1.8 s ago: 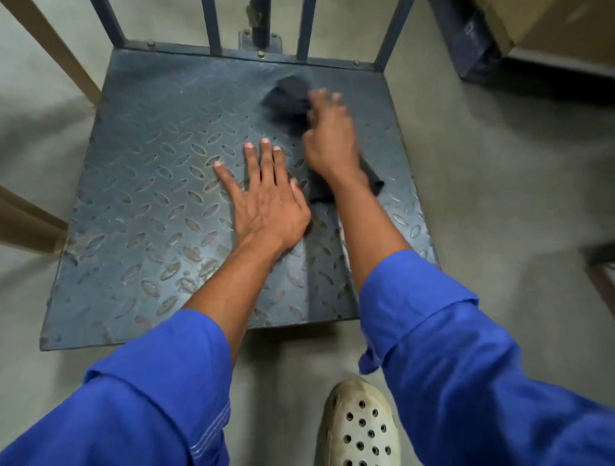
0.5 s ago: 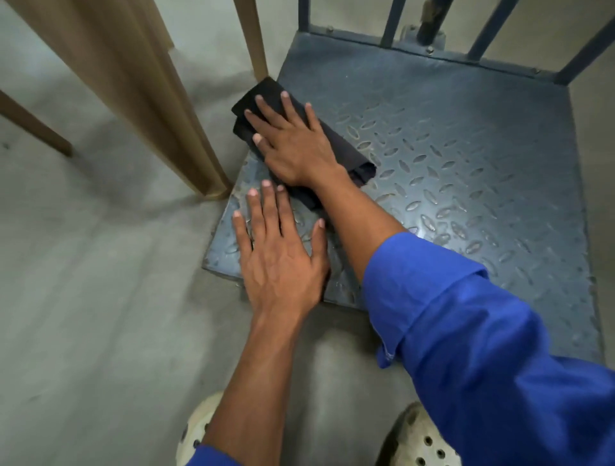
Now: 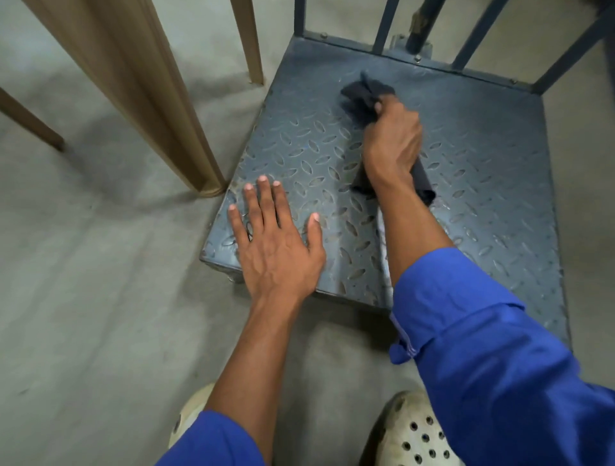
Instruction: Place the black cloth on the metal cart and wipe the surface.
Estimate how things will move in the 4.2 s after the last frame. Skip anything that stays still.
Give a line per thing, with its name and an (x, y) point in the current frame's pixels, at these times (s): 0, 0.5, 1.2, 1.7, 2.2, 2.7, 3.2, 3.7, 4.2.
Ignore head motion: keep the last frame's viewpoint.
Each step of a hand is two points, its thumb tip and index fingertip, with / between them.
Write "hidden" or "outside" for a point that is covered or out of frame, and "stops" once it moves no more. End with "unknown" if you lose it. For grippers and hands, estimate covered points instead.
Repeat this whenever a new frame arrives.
black cloth: (371, 113) (280, 128) (282, 137) (277, 142) (334, 111) (309, 140) (309, 144) (295, 142) (334, 138)
left hand: (311, 210)/(269, 176) (310, 211)/(269, 177) (308, 211)/(268, 178) (308, 213)/(269, 179) (310, 207)/(276, 176) (311, 207)/(278, 178) (309, 206)/(277, 176) (311, 222)/(278, 175) (294, 213)/(281, 181)
right hand: (389, 105)/(385, 97) (269, 134)/(277, 101) (289, 137)/(286, 108) (277, 142)/(275, 112) (351, 100)/(354, 66) (303, 161)/(298, 137) (328, 157)/(312, 151) (301, 160)/(290, 149) (361, 140)/(351, 102)

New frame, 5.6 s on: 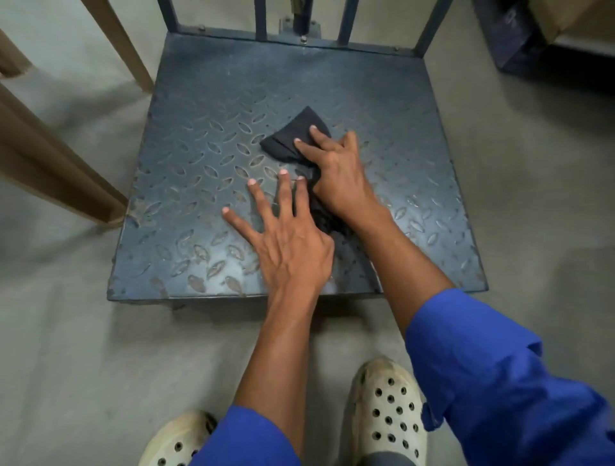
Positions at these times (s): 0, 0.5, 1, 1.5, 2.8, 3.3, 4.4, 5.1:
black cloth: (300, 150) (333, 146) (405, 187) (125, 212) (224, 205) (304, 182) (414, 180) (413, 196)
left hand: (312, 227)/(297, 178) (338, 217)/(327, 175) (325, 213)/(323, 182) (182, 278)/(124, 256) (226, 269)/(220, 238) (279, 259)/(270, 226) (337, 249)/(333, 222) (335, 247)/(334, 221)
right hand: (312, 170)/(304, 140) (355, 165)/(347, 129) (437, 150)/(450, 120) (126, 238)/(99, 212) (257, 224)/(233, 193) (311, 203)/(298, 167) (384, 206)/(387, 167) (424, 239)/(431, 187)

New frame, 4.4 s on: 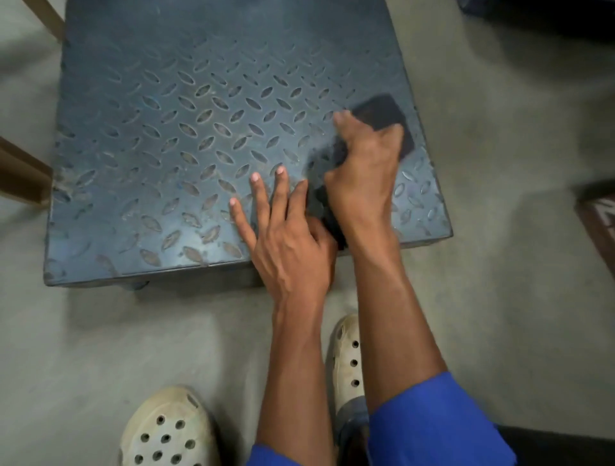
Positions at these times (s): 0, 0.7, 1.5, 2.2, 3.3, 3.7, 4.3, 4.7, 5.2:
black cloth: (377, 127) (378, 147) (408, 160) (189, 181) (82, 206) (60, 197) (88, 174) (56, 173) (69, 198)
left hand: (301, 207)/(296, 180) (299, 206)/(296, 179) (299, 207)/(297, 180) (162, 252)/(165, 229) (116, 270)/(102, 250) (118, 273)/(103, 253) (106, 299)/(78, 270) (97, 318)/(75, 269) (95, 352)/(78, 272)
right hand: (348, 158)/(348, 114) (391, 192)/(395, 136) (427, 192)/(431, 143) (244, 200)/(209, 171) (145, 189)/(83, 180) (108, 191)/(59, 175) (149, 187)/(92, 153) (119, 176)/(61, 149) (129, 202)/(74, 168)

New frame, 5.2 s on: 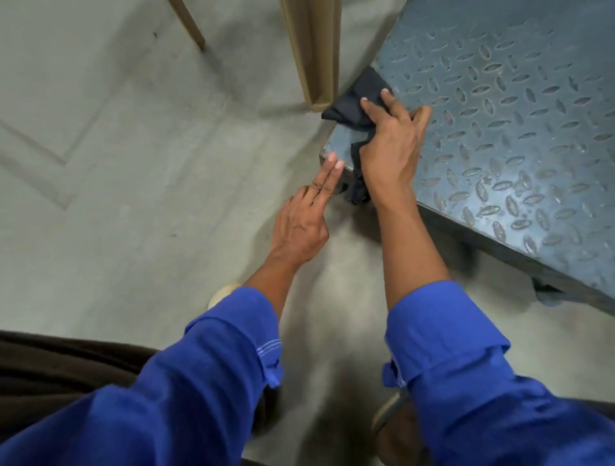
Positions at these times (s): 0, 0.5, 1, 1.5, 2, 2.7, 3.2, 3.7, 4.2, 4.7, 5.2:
black cloth: (359, 111) (365, 138) (361, 131) (368, 129) (384, 131) (353, 131) (330, 144) (356, 134) (353, 158) (393, 164) (425, 164)
left hand: (310, 215)/(335, 161) (309, 208)/(333, 160) (310, 185)/(329, 158) (319, 158)/(330, 159) (287, 145)/(324, 152) (292, 163)/(315, 159) (288, 166)/(310, 164) (295, 166)/(317, 158) (290, 163)/(312, 157) (299, 164)/(322, 149) (319, 160)/(337, 130)
right hand: (390, 132)/(374, 93) (397, 162)/(374, 124) (395, 160)/(372, 121) (400, 159)/(381, 117) (412, 162)/(396, 117) (374, 160)/(357, 122) (338, 172)/(330, 137) (369, 172)/(362, 126) (367, 188)/(360, 151) (404, 204)/(398, 162) (427, 211)/(426, 165)

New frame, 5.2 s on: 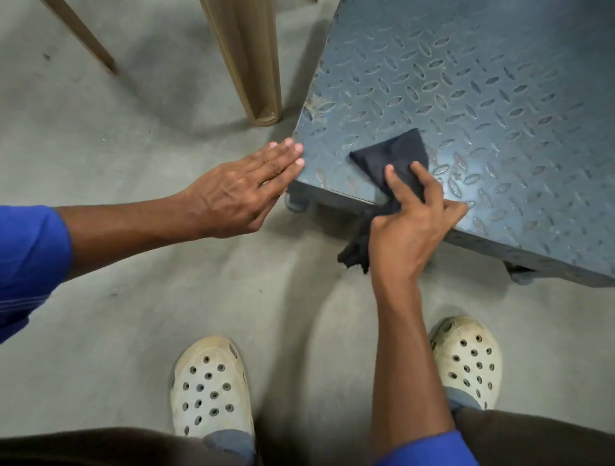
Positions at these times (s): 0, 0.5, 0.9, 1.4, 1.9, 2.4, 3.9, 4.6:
black cloth: (394, 168) (444, 163) (453, 164) (453, 178) (504, 198) (550, 199) (543, 186) (598, 101)
left hand: (279, 179)/(293, 144) (368, 165)/(356, 118) (374, 167)/(363, 114) (389, 170)/(382, 116) (414, 177)/(407, 123) (462, 178)/(454, 124) (463, 164)/(466, 148) (487, 129)/(480, 91)
right hand: (406, 217)/(394, 168) (446, 204)/(455, 157) (454, 207)/(461, 153) (462, 229)/(461, 173) (509, 238)/(513, 190) (544, 241)/(570, 189) (551, 224)/(581, 169) (611, 126)/outside

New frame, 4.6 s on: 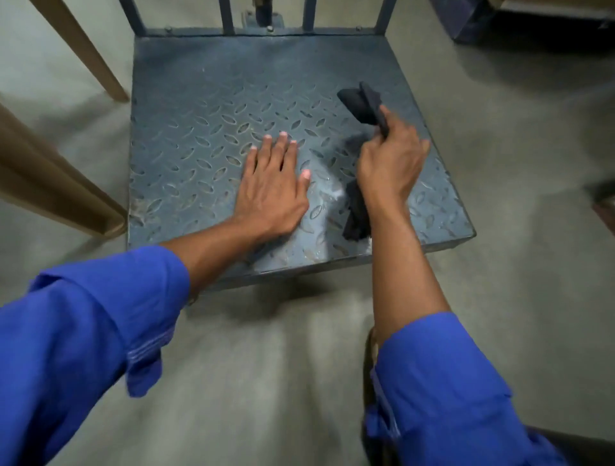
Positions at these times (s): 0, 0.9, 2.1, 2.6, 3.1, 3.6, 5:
black cloth: (369, 117) (390, 83) (374, 109) (379, 108) (386, 107) (387, 107) (395, 127)
left hand: (305, 166)/(288, 136) (358, 69)/(342, 42) (357, 59)/(347, 38) (357, 69)/(348, 45) (358, 70)/(347, 50) (357, 70)/(348, 48) (357, 85)/(345, 63)
right hand: (386, 132)/(391, 102) (403, 78)/(409, 57) (381, 52)/(386, 44) (383, 70)/(393, 50) (382, 76)/(390, 55) (383, 78)/(390, 57) (388, 91)/(395, 72)

